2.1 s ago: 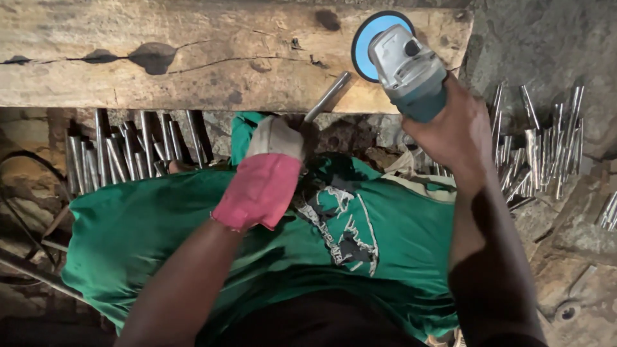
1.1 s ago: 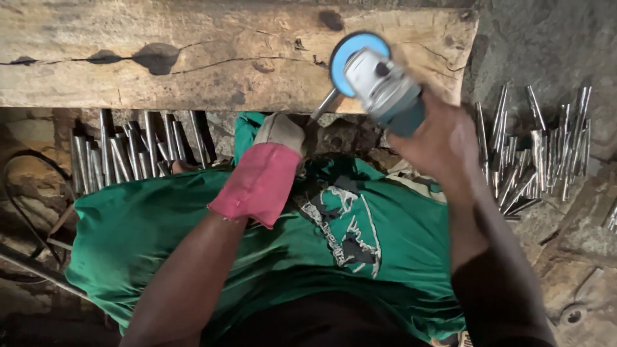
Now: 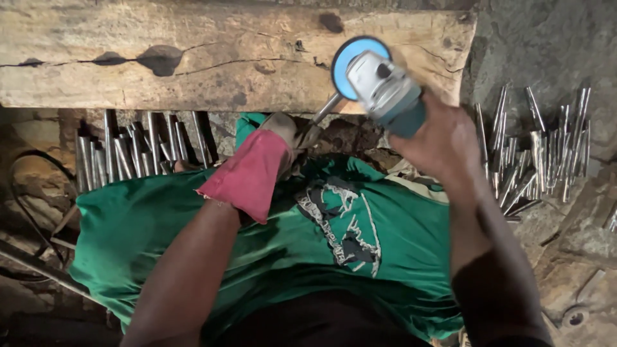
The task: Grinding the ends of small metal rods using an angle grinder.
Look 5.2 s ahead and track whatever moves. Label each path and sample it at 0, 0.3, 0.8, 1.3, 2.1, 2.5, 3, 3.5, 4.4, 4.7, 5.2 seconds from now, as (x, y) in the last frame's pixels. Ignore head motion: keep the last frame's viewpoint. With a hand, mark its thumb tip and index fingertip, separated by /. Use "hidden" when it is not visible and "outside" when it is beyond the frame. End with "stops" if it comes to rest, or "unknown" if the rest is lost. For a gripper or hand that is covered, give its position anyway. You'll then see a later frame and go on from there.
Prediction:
angle grinder with blue disc: (383, 89) (372, 103) (359, 112) (399, 76) (366, 105) (371, 99) (396, 72) (392, 81) (352, 110) (406, 70) (409, 105)
small metal rod: (326, 109) (324, 116) (314, 122) (321, 106) (314, 115) (317, 111) (319, 99) (326, 98) (326, 99) (326, 100) (319, 102)
left hand: (281, 148)/(278, 148) (283, 148)/(280, 149) (305, 136)/(299, 139) (299, 131)/(298, 132) (301, 119)/(311, 124) (303, 130)/(312, 143) (291, 125)/(311, 147) (291, 129)/(308, 152) (293, 108)/(320, 143) (309, 123)/(319, 135) (293, 121)/(283, 127)
right hand: (397, 136)/(422, 92) (389, 147)/(413, 98) (380, 153)/(405, 104) (404, 122)/(431, 80) (380, 147)/(406, 101) (383, 140)/(410, 97) (399, 125)/(426, 83) (399, 129)/(427, 84) (376, 150)/(401, 101) (403, 123)/(430, 84) (409, 150)/(436, 113)

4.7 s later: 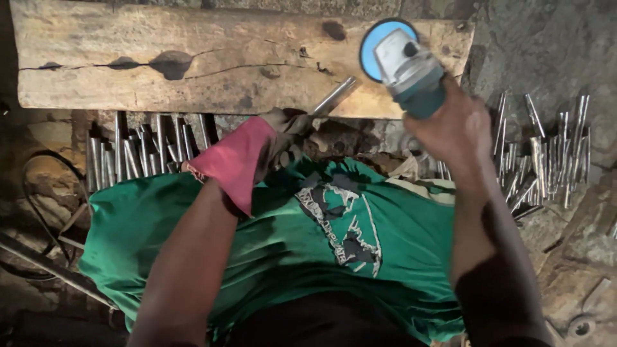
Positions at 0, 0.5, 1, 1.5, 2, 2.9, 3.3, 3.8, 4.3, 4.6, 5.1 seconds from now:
angle grinder with blue disc: (409, 72) (411, 107) (409, 107) (410, 110) (420, 103) (407, 94) (401, 113) (420, 106) (416, 85) (398, 74) (389, 87)
small metal rod: (330, 100) (323, 101) (327, 100) (341, 93) (317, 95) (304, 99) (312, 98) (324, 94) (311, 102) stops
left hand: (313, 122)/(322, 135) (297, 119)/(287, 125) (284, 127)/(286, 128) (279, 134)/(280, 129) (276, 126)/(278, 114) (270, 135)/(270, 126) (282, 123)/(285, 119) (287, 108)/(289, 113) (279, 127)/(282, 117) (279, 132)/(278, 110) (283, 128)/(272, 110)
right hand: (405, 124)/(431, 86) (410, 150)/(437, 115) (410, 151)/(429, 119) (415, 151)/(434, 118) (417, 148)/(440, 119) (412, 144)/(431, 111) (406, 157)/(426, 123) (418, 150)/(440, 119) (410, 136)/(431, 100) (399, 128)/(427, 92) (391, 131)/(413, 94)

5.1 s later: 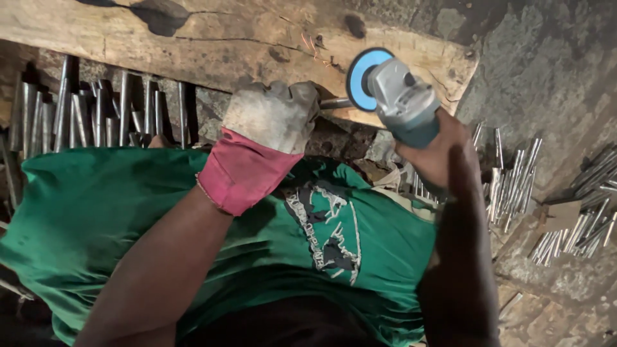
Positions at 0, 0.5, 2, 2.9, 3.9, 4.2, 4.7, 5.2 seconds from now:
angle grinder with blue disc: (404, 101) (400, 100) (401, 109) (394, 116) (402, 97) (393, 91) (395, 101) (413, 93)
small metal rod: (340, 103) (343, 106) (333, 89) (347, 70) (338, 92) (334, 94) (330, 86) (337, 59)
left hand: (301, 118)/(294, 96) (302, 118)/(297, 101) (300, 105)/(296, 101) (296, 79)/(293, 85) (305, 122)/(313, 87) (309, 108)/(302, 92) (306, 101)/(297, 105) (322, 103)/(324, 100)
right hand: (398, 145)/(423, 114) (393, 146)/(417, 110) (399, 156)/(421, 121) (402, 161)/(418, 122) (394, 144)/(415, 113) (388, 139)/(411, 108) (391, 147)/(412, 113) (404, 140)/(429, 108)

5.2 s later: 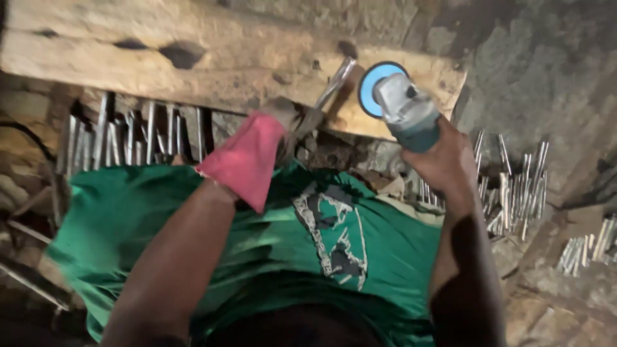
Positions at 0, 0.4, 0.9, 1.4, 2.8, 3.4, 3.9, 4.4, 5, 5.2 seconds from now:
angle grinder with blue disc: (406, 109) (444, 87) (446, 95) (439, 96) (419, 119) (416, 116) (396, 122) (426, 114) (396, 127) (415, 120)
small metal rod: (334, 85) (284, 95) (302, 105) (328, 103) (346, 119) (345, 118) (339, 124) (350, 117) (338, 123) (347, 120)
left hand: (323, 124)/(325, 121) (335, 117)/(324, 111) (330, 113)/(324, 80) (300, 117)/(293, 103) (316, 127)/(316, 117) (314, 129)/(320, 115) (312, 131)/(317, 112) (312, 133)/(308, 125) (309, 129)/(316, 110) (310, 131)/(312, 117)
right hand: (402, 152)/(423, 122) (419, 130)/(455, 107) (424, 138)/(456, 116) (421, 142)/(458, 120) (412, 163)/(431, 133) (407, 163)/(431, 133) (395, 168)/(418, 133) (413, 157)/(437, 129) (393, 172)/(418, 137) (403, 165)/(427, 134)

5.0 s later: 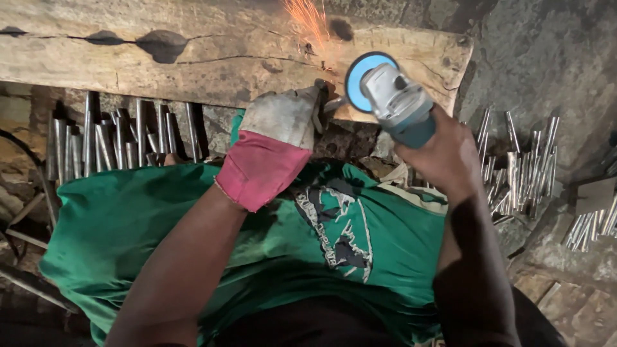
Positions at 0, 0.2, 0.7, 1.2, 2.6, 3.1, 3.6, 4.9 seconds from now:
angle grinder with blue disc: (397, 102) (417, 93) (400, 98) (419, 91) (429, 89) (430, 91) (394, 106) (381, 98)
small metal rod: (336, 104) (346, 101) (339, 105) (347, 100) (351, 96) (352, 95) (340, 104) (339, 103)
left hand: (307, 114)/(313, 93) (309, 116)/(310, 100) (308, 117)/(313, 94) (307, 119)/(310, 98) (309, 113)/(309, 97) (310, 110)/(307, 100) (312, 117)/(316, 96) (309, 125)/(303, 124)
right hand: (397, 149)/(422, 111) (408, 142)/(431, 107) (400, 145)/(421, 109) (410, 140)/(433, 107) (421, 138)/(443, 107) (419, 139)/(443, 104) (399, 151)/(423, 112) (394, 142)/(416, 111)

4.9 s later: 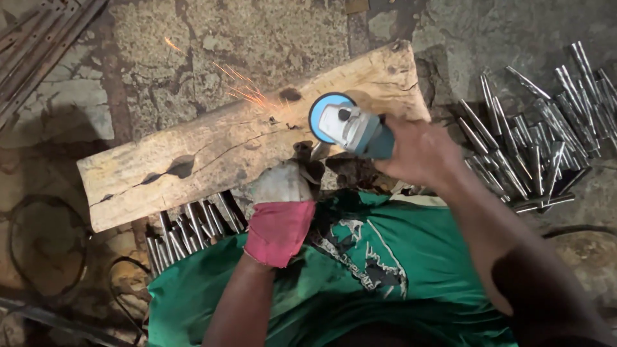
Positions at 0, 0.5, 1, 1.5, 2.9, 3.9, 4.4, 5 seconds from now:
angle grinder with blue disc: (353, 128) (364, 106) (362, 117) (364, 114) (363, 128) (366, 136) (373, 122) (370, 125)
small metal rod: (318, 148) (318, 145) (316, 149) (317, 150) (316, 154) (308, 165) (310, 160) (311, 160)
left hand: (300, 176)/(297, 177) (305, 172)/(302, 172) (293, 172)/(294, 174) (294, 173)/(294, 174) (298, 179)/(295, 169) (297, 194)/(296, 188) (295, 202)/(296, 191) (296, 194)/(297, 192)
right hand: (380, 160)/(393, 123) (386, 145)/(401, 112) (383, 154)/(399, 118) (387, 155)/(400, 118) (388, 166)/(402, 119) (382, 171)/(391, 127) (388, 163)/(399, 122) (386, 164)/(397, 123)

